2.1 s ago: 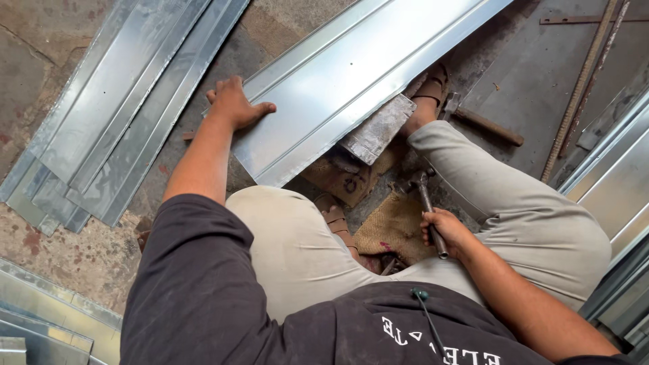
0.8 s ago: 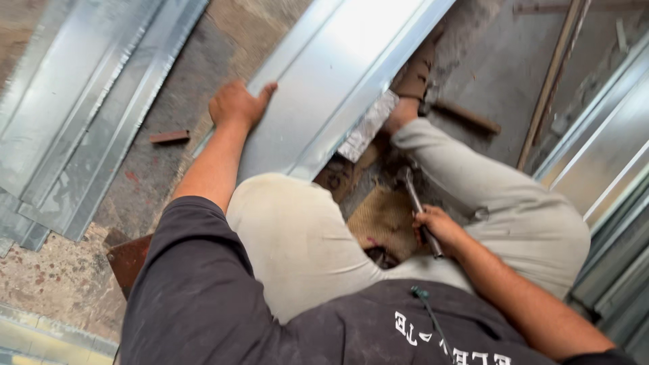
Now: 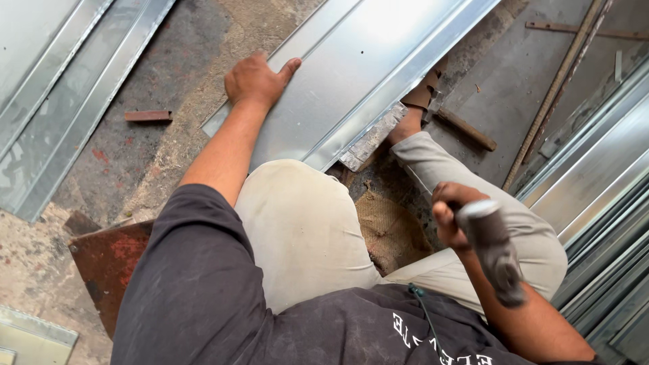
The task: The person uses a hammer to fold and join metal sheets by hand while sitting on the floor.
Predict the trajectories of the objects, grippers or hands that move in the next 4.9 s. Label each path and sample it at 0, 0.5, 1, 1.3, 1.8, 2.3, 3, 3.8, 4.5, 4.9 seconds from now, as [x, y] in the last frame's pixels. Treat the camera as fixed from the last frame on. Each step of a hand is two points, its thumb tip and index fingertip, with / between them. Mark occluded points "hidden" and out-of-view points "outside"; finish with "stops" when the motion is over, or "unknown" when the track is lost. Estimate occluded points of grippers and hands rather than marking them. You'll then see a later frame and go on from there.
ball-peen hammer: [485, 238] [480, 237] [519, 251] [379, 167] [377, 160] [507, 196] [369, 154] [375, 143] [436, 134] [375, 146]
left hand: [302, 62]/[264, 70] [300, 61]/[263, 72] [299, 63]/[264, 72] [298, 62]/[261, 69] [297, 63]/[260, 61] [291, 77]/[266, 63] [312, 72]/[278, 25] [314, 49]/[273, 47] [307, 43]/[271, 47] [306, 45]/[272, 45]
right hand: [442, 200]/[447, 202] [399, 196]/[407, 202] [423, 193]/[423, 203] [384, 191]/[394, 196] [383, 186]/[395, 193] [480, 224]/[446, 199] [374, 170]/[379, 172] [382, 162]/[385, 179] [440, 161]/[420, 174] [380, 158]/[383, 173]

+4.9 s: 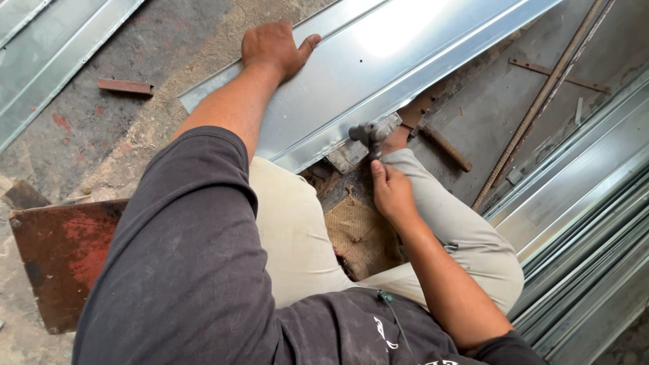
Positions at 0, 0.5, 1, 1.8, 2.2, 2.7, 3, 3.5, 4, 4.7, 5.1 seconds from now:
ball-peen hammer: [373, 147] [438, 189] [558, 239] [413, 191] [503, 193] [422, 133] [476, 237] [567, 260] [449, 139] [543, 180] [389, 144]
left hand: [318, 36]/[282, 30] [314, 40]/[278, 39] [306, 46]/[269, 40] [304, 41]/[269, 33] [301, 38]/[267, 31] [296, 39]/[263, 29] [296, 39]/[263, 33] [291, 39]/[260, 17] [291, 39]/[260, 5] stops
right hand: [378, 159]/[378, 174] [426, 188]/[409, 185] [510, 232]/[464, 201] [396, 188]/[388, 188] [464, 206]/[434, 199] [427, 164]/[412, 179] [452, 228]/[426, 210] [533, 241]/[481, 218] [449, 170]/[426, 183] [497, 203]/[457, 197] [398, 160]/[392, 182]

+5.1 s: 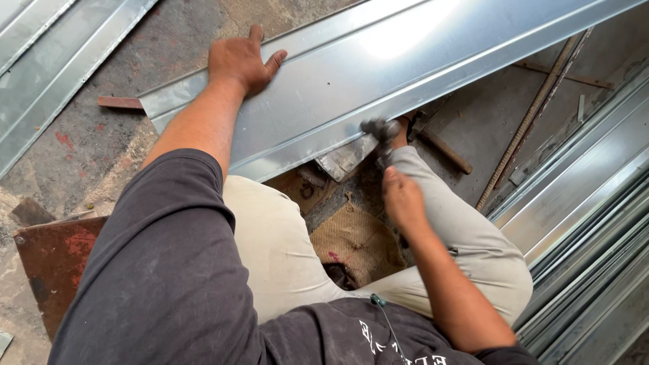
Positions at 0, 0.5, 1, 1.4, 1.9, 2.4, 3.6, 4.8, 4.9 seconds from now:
ball-peen hammer: [384, 152] [394, 166] [544, 240] [411, 176] [410, 214] [400, 215] [390, 170] [386, 150] [503, 193]
long ribbed galvanized metal sheet: [367, 77] [368, 77] [370, 78] [363, 82] [339, 91] [317, 98] [314, 95] [312, 106] [312, 103]
left hand: [283, 54]/[253, 22] [284, 55]/[254, 25] [286, 53]/[257, 44] [285, 54]/[255, 50] [239, 112]/[210, 110] [226, 131]/[201, 110] [292, 61]/[269, 45] [306, 77]/[275, 61] [308, 77]/[278, 59]
right hand: [394, 167]/[389, 189] [393, 183]/[389, 193] [486, 217]/[449, 200] [415, 185]/[407, 206] [414, 213]/[403, 233] [402, 210]/[396, 231] [391, 189]/[396, 189] [389, 187]/[395, 183] [443, 222]/[439, 209]

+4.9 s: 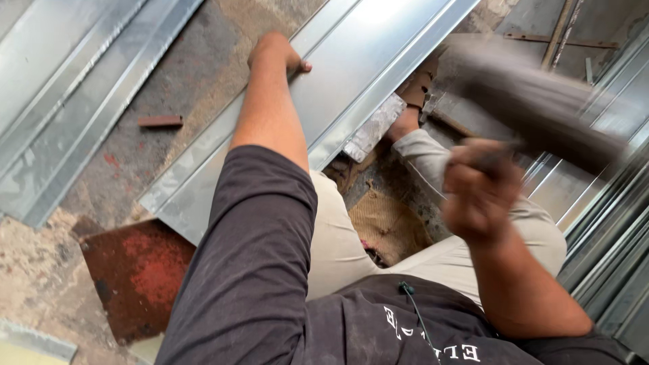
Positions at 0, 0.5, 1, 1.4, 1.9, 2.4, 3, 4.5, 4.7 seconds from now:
ball-peen hammer: [517, 137] [407, 126] [385, 153] [642, 219] [597, 66] [409, 117] [392, 129] [484, 62] [637, 165]
left hand: [313, 68]/[283, 56] [310, 66]/[281, 57] [312, 64]/[280, 53] [311, 64]/[278, 53] [310, 60]/[275, 47] [304, 62]/[272, 50] [299, 61]/[262, 47] [301, 79]/[264, 59] [301, 75]/[268, 56]
right hand: [460, 175]/[456, 165] [412, 164]/[416, 162] [394, 169]/[400, 163] [617, 238]/[609, 182] [508, 146]/[502, 136] [417, 148]/[423, 150] [403, 151]/[408, 149] [461, 120]/[462, 126] [512, 159]/[501, 148]

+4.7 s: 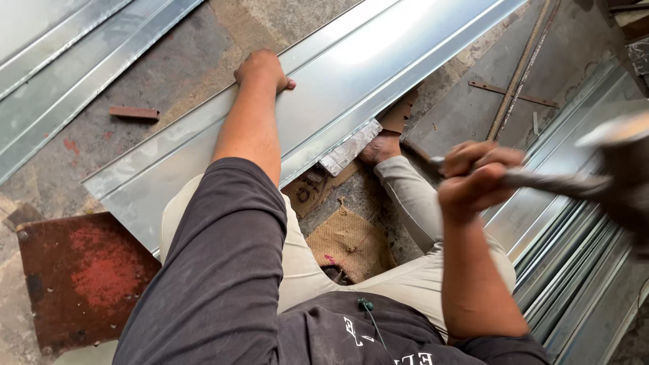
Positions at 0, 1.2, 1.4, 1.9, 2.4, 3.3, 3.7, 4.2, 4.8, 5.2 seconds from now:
ball-peen hammer: [578, 187] [365, 141] [464, 175] [381, 155] [400, 135] [496, 228] [408, 131] [360, 148] [361, 146] [454, 184]
long ribbed galvanized metal sheet: [308, 106] [309, 109] [310, 109] [310, 110] [309, 109] [309, 109] [303, 115] [300, 113] [295, 110] [295, 112]
left hand: [296, 85]/[268, 64] [300, 101]/[269, 54] [302, 103]/[270, 56] [303, 101]/[271, 54] [301, 101]/[270, 55] [300, 102]/[269, 56] [295, 101]/[263, 56] [290, 101]/[257, 53] stops
right hand: [481, 175]/[472, 166] [365, 169]/[369, 170] [413, 190]/[408, 185] [371, 179]/[375, 184] [389, 164]/[393, 168] [407, 193]/[401, 181] [404, 168]/[399, 171] [364, 166]/[371, 174] [363, 162]/[369, 171] [424, 181]/[415, 170]

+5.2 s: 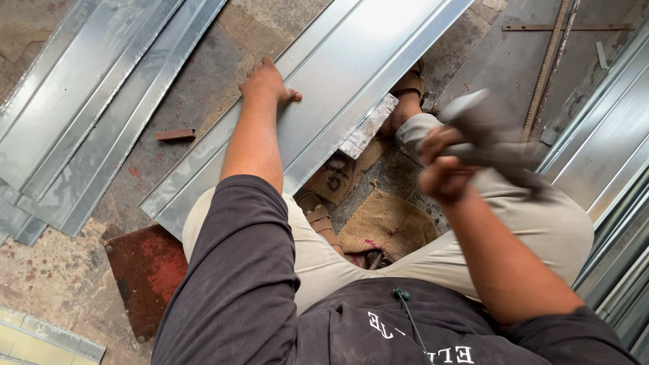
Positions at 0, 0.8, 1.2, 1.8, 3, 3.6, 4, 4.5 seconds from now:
ball-peen hammer: [479, 152] [380, 129] [463, 146] [517, 118] [543, 112] [497, 110] [407, 119] [428, 159]
long ribbed galvanized metal sheet: [312, 106] [316, 107] [317, 109] [311, 108] [315, 101] [312, 101] [309, 103] [295, 113]
left hand: [305, 99]/[264, 61] [305, 102]/[264, 63] [304, 105]/[262, 63] [296, 107]/[253, 68] [298, 109]/[258, 73] [293, 111]/[253, 74] [285, 115]/[252, 83] [255, 106]/[231, 97]
right hand: [442, 156]/[434, 144] [387, 141]/[397, 148] [427, 148]/[424, 144] [459, 148]/[452, 144] [474, 141]/[462, 132] [448, 138]/[443, 128] [407, 146]/[408, 156] [423, 167]/[425, 181]

